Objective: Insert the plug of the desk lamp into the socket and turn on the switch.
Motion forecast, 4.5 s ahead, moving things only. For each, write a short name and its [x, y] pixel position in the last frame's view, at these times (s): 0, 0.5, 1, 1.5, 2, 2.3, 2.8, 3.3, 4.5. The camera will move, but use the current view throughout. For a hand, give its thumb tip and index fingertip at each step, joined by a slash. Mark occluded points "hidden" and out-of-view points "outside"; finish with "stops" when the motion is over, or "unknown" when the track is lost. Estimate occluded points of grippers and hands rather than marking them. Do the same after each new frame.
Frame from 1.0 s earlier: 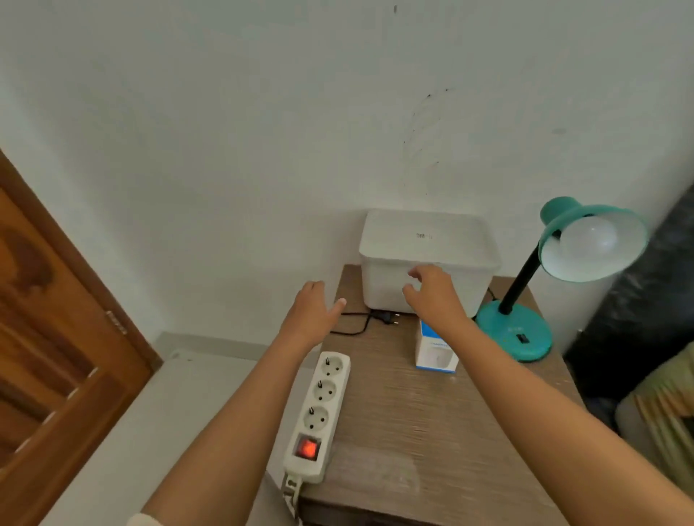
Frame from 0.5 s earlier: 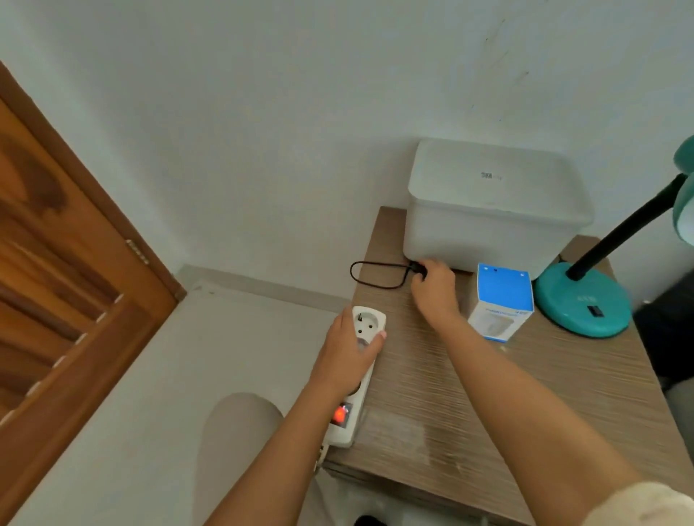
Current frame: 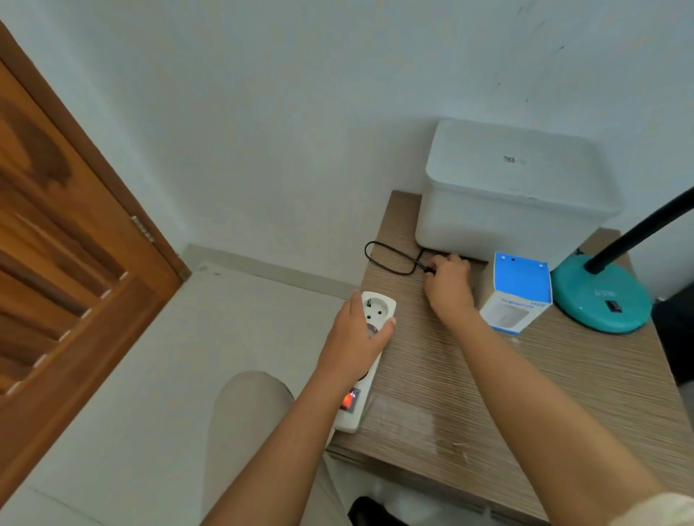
black lamp plug with cord: [430, 269] [412, 292] [378, 303] [374, 308] stops
left hand: [393, 316]/[369, 292] [388, 328]/[369, 306] [388, 332]/[362, 302] [390, 333]/[363, 304] [375, 282]/[354, 259] [544, 238]/[511, 217] [632, 304]/[603, 270] [610, 308]/[576, 266] [606, 307]/[574, 268]
right hand: [433, 270]/[432, 264] [408, 275]/[409, 271] [380, 292]/[384, 289] [373, 310]/[376, 303] [436, 263]/[432, 277] [593, 268]/[587, 265] [639, 305]/[642, 294] [614, 297]/[639, 277] [621, 294]/[645, 277]

